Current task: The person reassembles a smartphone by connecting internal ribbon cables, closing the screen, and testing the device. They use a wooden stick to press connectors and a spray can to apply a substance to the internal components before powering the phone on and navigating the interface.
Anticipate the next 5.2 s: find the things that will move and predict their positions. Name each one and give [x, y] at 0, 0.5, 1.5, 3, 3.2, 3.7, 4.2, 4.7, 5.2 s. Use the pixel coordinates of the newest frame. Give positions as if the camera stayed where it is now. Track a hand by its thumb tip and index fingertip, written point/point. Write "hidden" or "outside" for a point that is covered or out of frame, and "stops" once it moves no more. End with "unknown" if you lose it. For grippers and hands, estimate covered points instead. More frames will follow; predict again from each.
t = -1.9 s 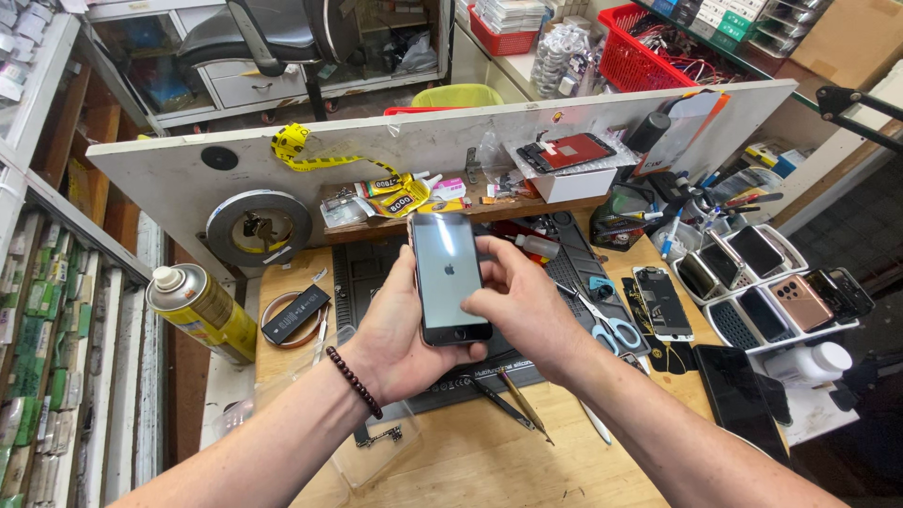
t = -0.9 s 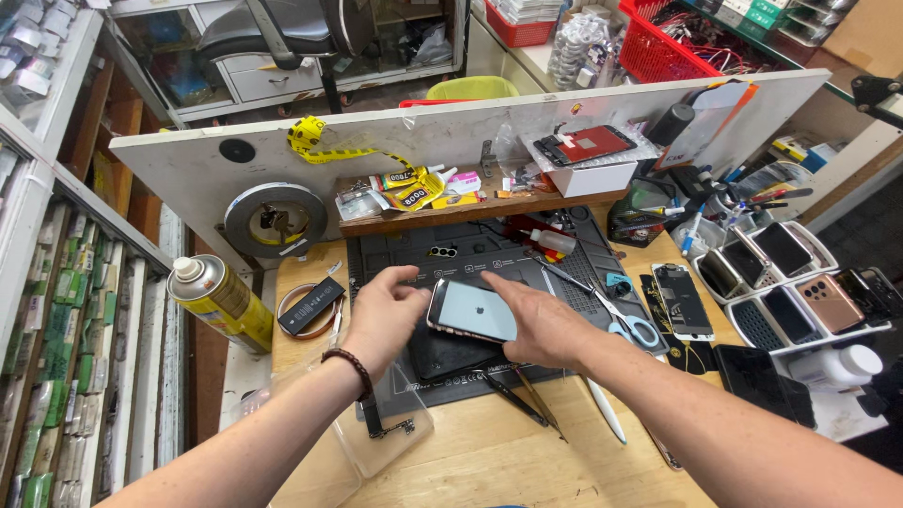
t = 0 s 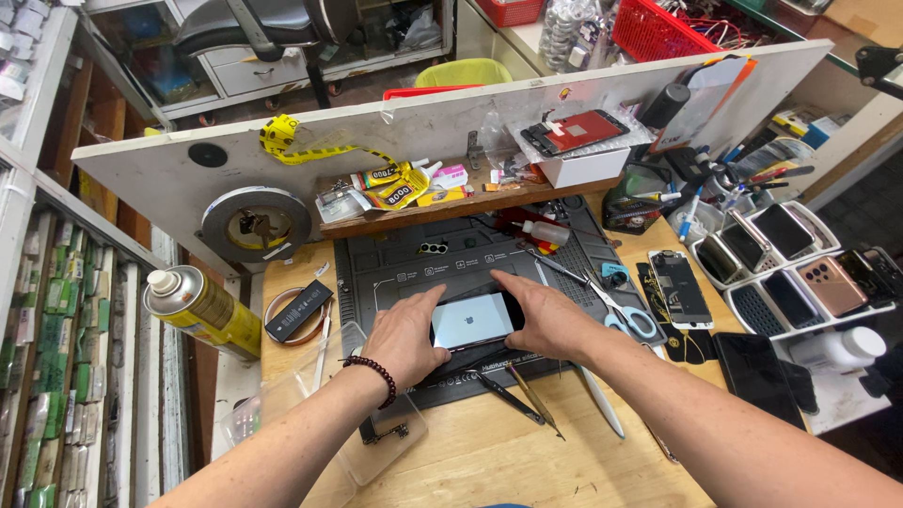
left hand: [446, 359]/[439, 285] [451, 360]/[442, 287] [431, 342]/[443, 303] [452, 362]/[446, 299] stops

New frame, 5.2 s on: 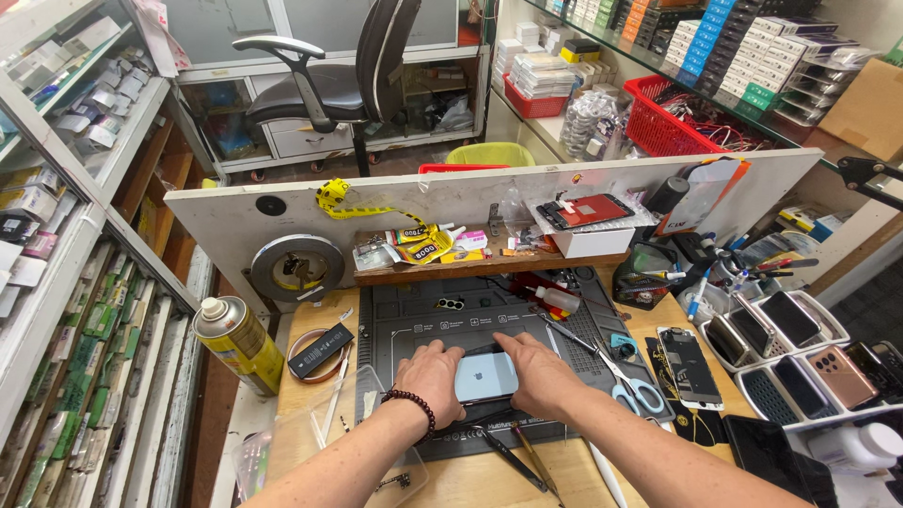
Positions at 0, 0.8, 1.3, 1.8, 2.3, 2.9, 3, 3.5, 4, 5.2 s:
smartphone with black front and rose-gold frame: [485, 377] [484, 376] [484, 375] [484, 375] [483, 375] [480, 375] [479, 376] [476, 379] [479, 370] [452, 342]
left hand: [459, 418]/[459, 354] [460, 418]/[459, 356] [460, 415]/[457, 350] [461, 416]/[457, 344] [459, 418]/[455, 339] [459, 418]/[451, 333] [460, 419]/[450, 333] [458, 419]/[449, 338] [450, 360]/[439, 345] [419, 312]/[464, 319]
right hand: [522, 402]/[497, 332] [524, 399]/[498, 332] [518, 400]/[501, 330] [518, 401]/[500, 329] [519, 401]/[501, 330] [518, 403]/[503, 329] [517, 402]/[503, 330] [506, 419]/[481, 340] [489, 417]/[511, 377] [461, 367]/[465, 337]

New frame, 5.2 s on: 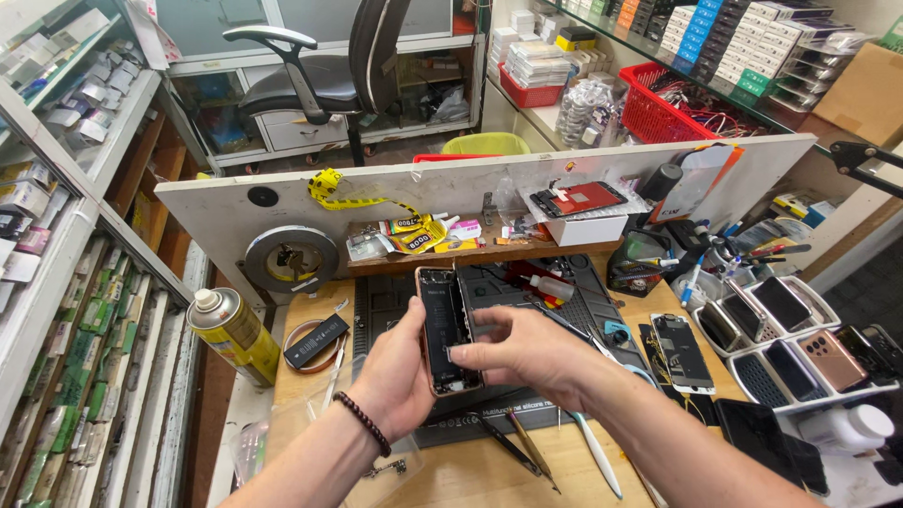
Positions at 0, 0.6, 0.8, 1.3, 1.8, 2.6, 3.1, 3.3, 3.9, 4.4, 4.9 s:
smartphone with black front and rose-gold frame: [447, 330] [465, 325] [464, 324] [470, 316] [466, 312] [457, 318] [470, 338] [470, 344] [466, 362] [477, 370] [470, 365]
left hand: [413, 301]/[458, 308] [442, 290]/[474, 306] [439, 289]/[476, 307] [445, 280]/[487, 294] [424, 281]/[465, 282] [453, 326]/[456, 300] [451, 343]/[464, 335] [463, 361]/[466, 349] [449, 388]/[444, 394] [470, 353]/[471, 340] [471, 343]/[468, 339]
right hand: [456, 355]/[460, 325] [467, 356]/[466, 311] [469, 355]/[465, 317] [456, 362]/[469, 303] [486, 318]/[468, 300] [484, 319]/[468, 296] [494, 316]/[481, 321] [494, 316]/[483, 324] [480, 355]/[474, 336] [504, 357]/[512, 315] [500, 356]/[505, 346]

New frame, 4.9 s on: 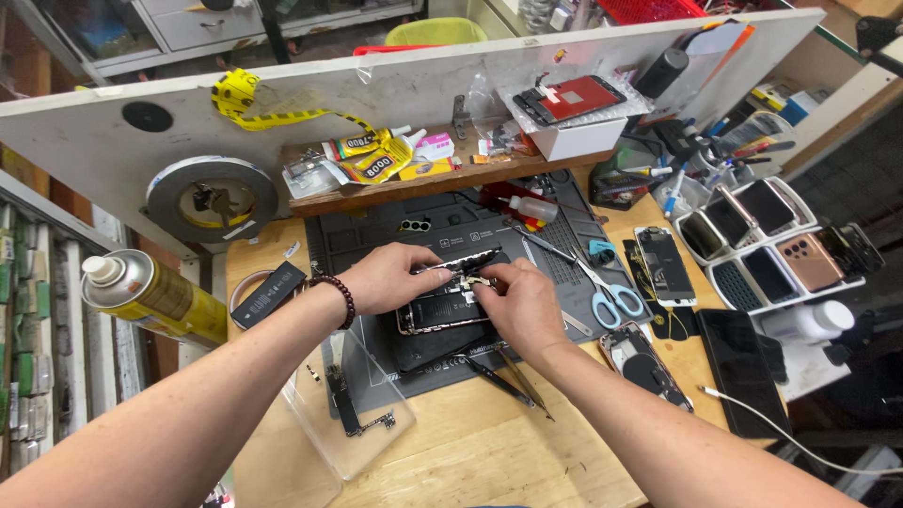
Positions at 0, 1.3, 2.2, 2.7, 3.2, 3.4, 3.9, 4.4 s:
left hand: [447, 277]/[442, 271] [420, 343]/[403, 285] stops
right hand: [478, 288]/[483, 276] [478, 336]/[472, 296] [484, 328]/[482, 274] [490, 328]/[484, 288] [510, 290]/[491, 272] [502, 297]/[486, 278] [505, 292]/[487, 268] [509, 296]/[506, 276]

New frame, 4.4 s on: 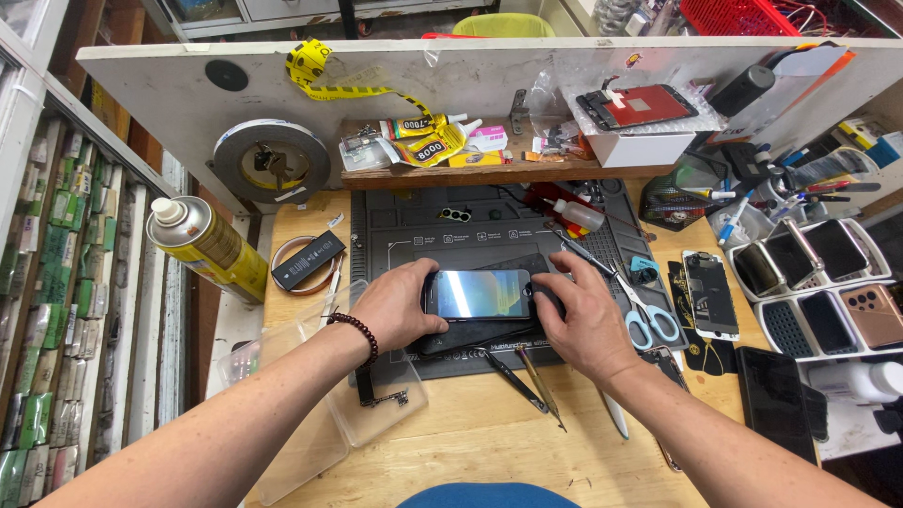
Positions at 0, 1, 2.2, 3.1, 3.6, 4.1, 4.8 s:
right hand: [537, 298]/[537, 277] [523, 324]/[528, 298] [520, 323]/[526, 295] [526, 297]/[534, 251] [507, 339]/[516, 271] [522, 309]/[517, 288] [520, 310]/[516, 287]

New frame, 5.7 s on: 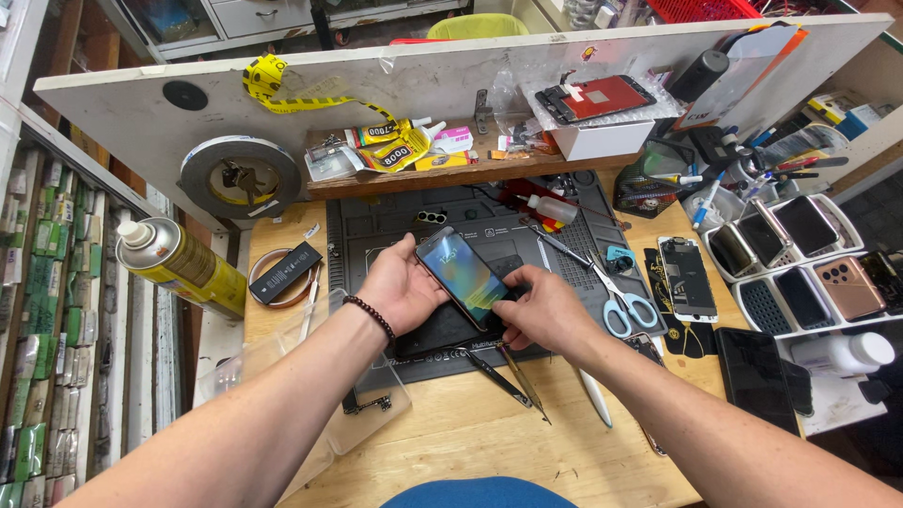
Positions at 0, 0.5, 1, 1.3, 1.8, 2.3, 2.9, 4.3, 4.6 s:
right hand: [493, 305]/[501, 287] [498, 288]/[505, 277] [495, 308]/[481, 275] [496, 320]/[484, 291] [495, 317]/[472, 291] [497, 324]/[472, 296] [494, 315]/[482, 283] [492, 303]/[490, 279] [491, 299]/[488, 270]

